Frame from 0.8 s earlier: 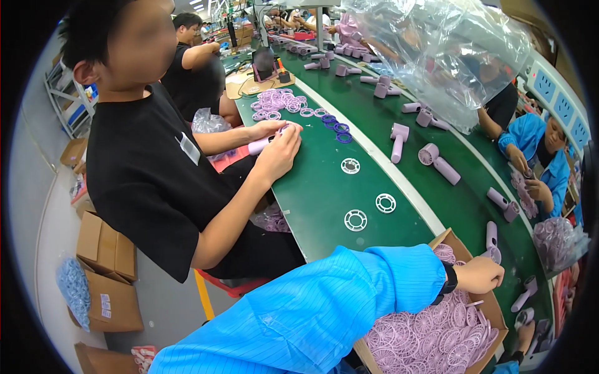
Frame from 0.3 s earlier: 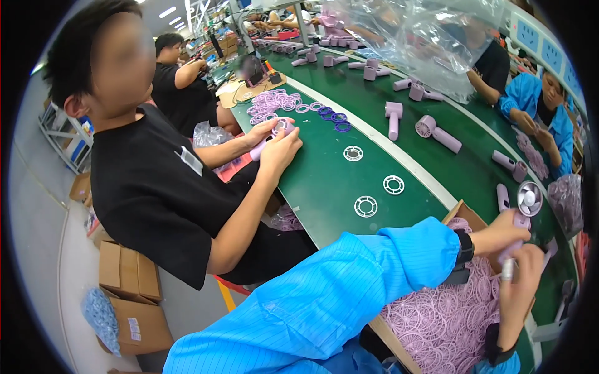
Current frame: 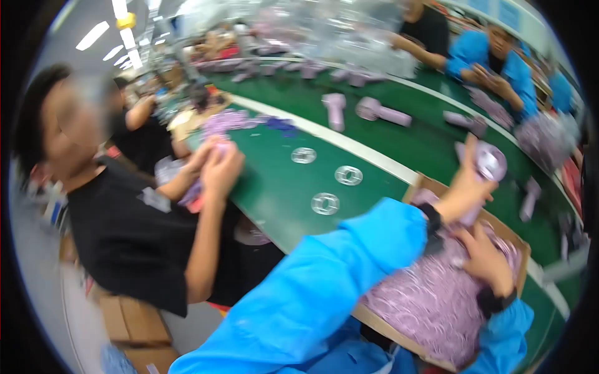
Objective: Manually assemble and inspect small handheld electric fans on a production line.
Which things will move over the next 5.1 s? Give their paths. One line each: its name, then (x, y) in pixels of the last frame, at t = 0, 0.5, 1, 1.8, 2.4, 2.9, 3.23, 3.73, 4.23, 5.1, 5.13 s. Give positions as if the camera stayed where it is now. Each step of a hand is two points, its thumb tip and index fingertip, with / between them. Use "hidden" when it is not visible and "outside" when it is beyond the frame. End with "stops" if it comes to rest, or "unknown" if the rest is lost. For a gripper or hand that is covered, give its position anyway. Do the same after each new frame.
lilac handheld fan: (483, 178) (478, 176) (495, 178) (491, 176) (491, 197) (491, 201) (500, 208) (502, 211) (471, 179) (445, 153) (445, 153)
left hand: (491, 185)/(469, 132) (479, 176)/(454, 135) (493, 188)/(470, 128) (491, 182)/(470, 126) (485, 200)/(489, 155) (485, 203)/(488, 160) (490, 212)/(495, 169) (496, 187)/(501, 171) (472, 170)/(460, 153) (473, 175)/(475, 177) (474, 170)/(477, 173)
right hand: (457, 264)/(455, 237) (452, 246)/(451, 239) (502, 194)/(507, 188) (492, 204)/(501, 179) (491, 204)/(501, 180) (490, 205)/(500, 183) (496, 200)/(502, 180) (500, 194)/(504, 170) (525, 188)/(520, 175) (513, 173)/(508, 170) (508, 176)/(505, 173)

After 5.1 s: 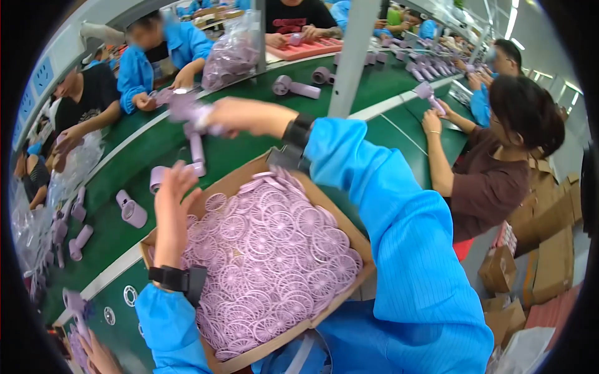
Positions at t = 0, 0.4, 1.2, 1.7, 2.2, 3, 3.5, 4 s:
lilac handheld fan: (194, 112) (174, 182) (172, 187) (163, 190) (167, 189) (167, 192) (178, 188) (179, 189)
lilac spoked fan grille: hidden hidden hidden hidden hidden (218, 247) (209, 169) (207, 181)
left hand: (173, 173)/(183, 167) (171, 168)/(173, 167) (177, 176)/(165, 171) (160, 171)/(159, 173) (164, 171)/(161, 173) (167, 173)/(160, 174) (187, 174)/(154, 165) (194, 180)/(162, 161)
right hand: (211, 129)/(210, 129) (230, 258)/(210, 243) (236, 250)/(214, 247) (238, 244)/(211, 234) (239, 241)/(217, 235) (219, 238)/(212, 240) (215, 163)/(213, 159) (210, 176)/(208, 170)

